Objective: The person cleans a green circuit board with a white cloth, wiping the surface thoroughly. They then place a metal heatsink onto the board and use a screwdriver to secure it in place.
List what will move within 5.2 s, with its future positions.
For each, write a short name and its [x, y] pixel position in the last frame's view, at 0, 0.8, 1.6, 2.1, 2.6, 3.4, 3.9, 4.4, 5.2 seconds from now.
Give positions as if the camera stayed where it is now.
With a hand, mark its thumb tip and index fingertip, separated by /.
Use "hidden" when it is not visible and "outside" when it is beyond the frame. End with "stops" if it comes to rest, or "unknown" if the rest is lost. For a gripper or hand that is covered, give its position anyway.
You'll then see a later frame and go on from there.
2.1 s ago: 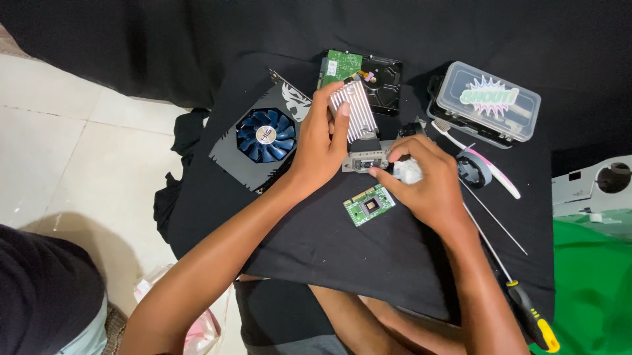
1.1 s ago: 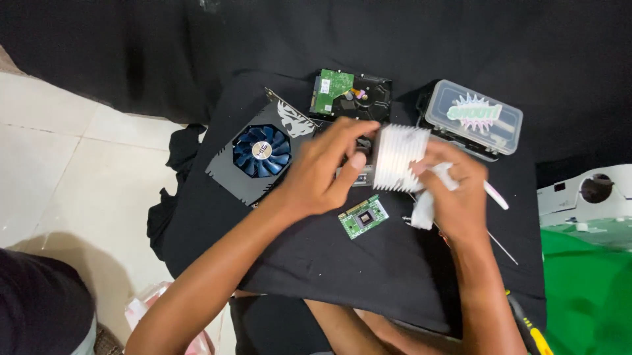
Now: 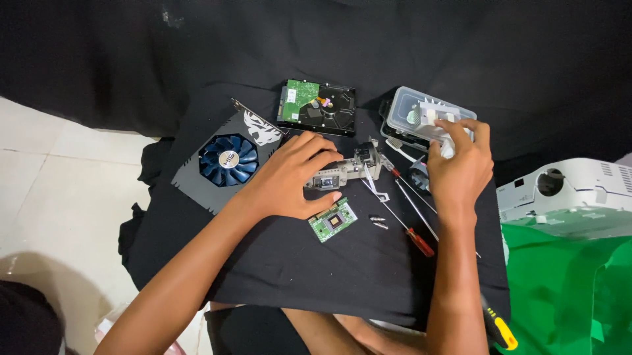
small green circuit board: [333, 220] [330, 224] [341, 168] [328, 156] [334, 160] [334, 165] [330, 161] [334, 167] [329, 163]
white cloth: [446, 147] [349, 222] [359, 201] [358, 185] [344, 189] [336, 194] [364, 189] [353, 181] [380, 171]
left hand: [338, 195]/[340, 164] [331, 164]/[339, 153] [314, 142]/[361, 145] [294, 130]/[345, 127] [302, 138]/[352, 133] [300, 139]/[352, 139] [292, 135]/[347, 133] [301, 141]/[354, 142] [297, 137]/[348, 137]
right hand: [436, 145]/[437, 128] [340, 233]/[329, 220] [335, 180]/[333, 171] [351, 182]/[360, 152] [345, 173]/[332, 165] [343, 175]/[333, 168] [364, 178]/[363, 170] [355, 178]/[356, 160] [362, 176]/[370, 185]

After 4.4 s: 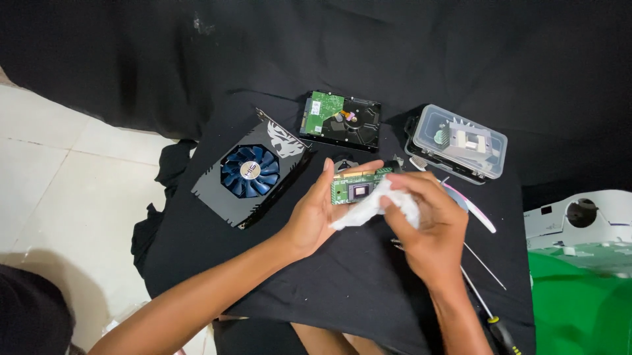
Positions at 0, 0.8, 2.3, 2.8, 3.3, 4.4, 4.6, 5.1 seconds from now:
small green circuit board: [359, 187] [355, 184] [318, 198] [345, 249] [330, 228] [360, 179] [363, 179] [369, 185]
white cloth: [380, 205] [409, 196] [383, 215] [396, 221] [405, 237] [391, 219] [387, 216] [388, 214]
left hand: [329, 160]/[382, 163] [325, 156]/[377, 158] [364, 201]/[365, 198] [370, 219]/[375, 226] [381, 229]/[374, 194] [348, 175]/[375, 158] [351, 176]/[380, 155] [364, 189]/[389, 163]
right hand: [382, 201]/[386, 183] [390, 199]/[398, 210] [376, 213]/[376, 206] [392, 212]/[373, 196] [433, 239]/[396, 225] [375, 211]/[387, 198] [378, 203]/[388, 186] [372, 201]/[381, 195]

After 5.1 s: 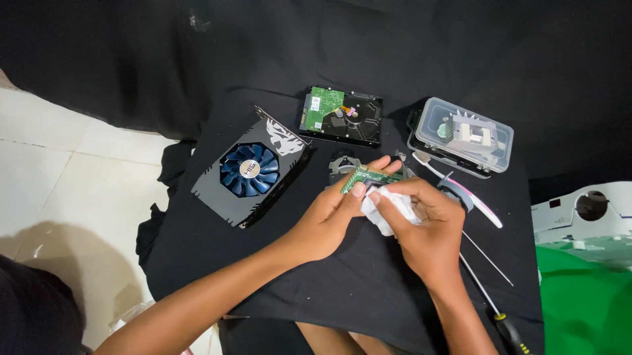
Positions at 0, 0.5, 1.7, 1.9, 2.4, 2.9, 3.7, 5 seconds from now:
white cloth: [389, 209] [392, 210] [394, 213] [394, 214] [403, 208] [396, 211] stops
left hand: [364, 184]/[389, 157] [366, 189]/[390, 162] [363, 188]/[388, 166] [362, 188]/[386, 165] [349, 173]/[379, 151] [362, 184]/[389, 160] stops
right hand: [373, 196]/[381, 190] [378, 194]/[386, 186] [378, 204]/[382, 187] [378, 202]/[382, 185] [405, 190]/[398, 187] [383, 194]/[387, 188] stops

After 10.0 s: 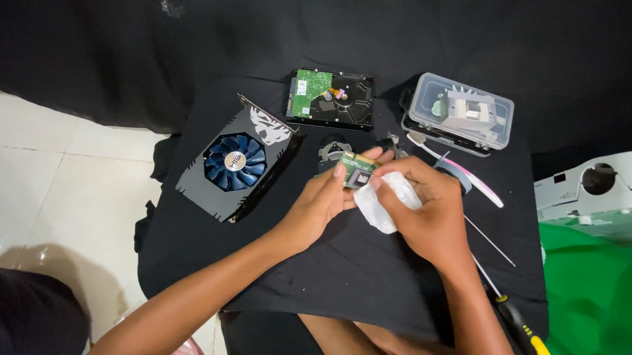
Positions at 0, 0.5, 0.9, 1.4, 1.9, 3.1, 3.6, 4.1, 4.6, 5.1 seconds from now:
small green circuit board: [358, 172] [352, 163] [354, 164] [355, 165] [354, 164] [380, 163] stops
white cloth: [383, 201] [403, 190] [401, 193] [400, 194] [400, 194] [417, 181] stops
left hand: [343, 163]/[379, 150] [336, 158]/[366, 132] [336, 160]/[369, 133] [337, 160]/[370, 134] [335, 159]/[368, 133] [349, 166]/[365, 158] stops
right hand: [380, 183]/[376, 175] [387, 167]/[391, 157] [388, 168]/[385, 168] [389, 167]/[387, 172] [389, 167]/[386, 174] [419, 153]/[411, 163] stops

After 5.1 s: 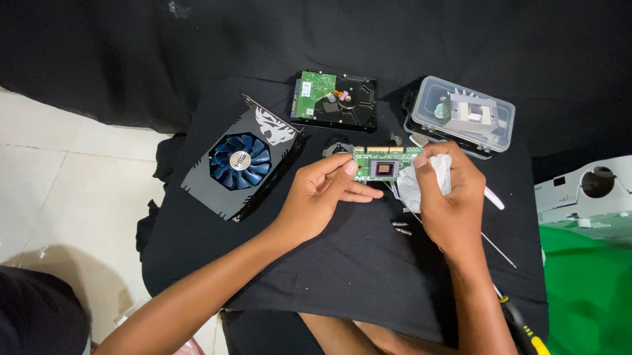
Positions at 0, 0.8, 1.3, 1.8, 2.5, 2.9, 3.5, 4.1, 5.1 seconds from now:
small green circuit board: [384, 164] [384, 163] [380, 165] [381, 165] [381, 165] [383, 166] [385, 164] [382, 168] [371, 179]
white cloth: [422, 182] [422, 182] [417, 183] [418, 183] [418, 182] [421, 182] [425, 184] [428, 177] [400, 193]
left hand: [353, 166]/[369, 157] [353, 166]/[370, 156] [349, 165]/[364, 149] [351, 166]/[366, 149] [350, 166]/[366, 150] [354, 165]/[370, 148] [351, 165]/[368, 146] [361, 173]/[377, 154] [363, 181]/[374, 168]
right hand: [423, 154]/[414, 163] [424, 155]/[414, 165] [421, 157]/[411, 167] [421, 156]/[412, 165] [423, 156]/[413, 166] [423, 156]/[414, 165] [425, 157]/[418, 167] [425, 151]/[432, 145] [379, 186]/[375, 190]

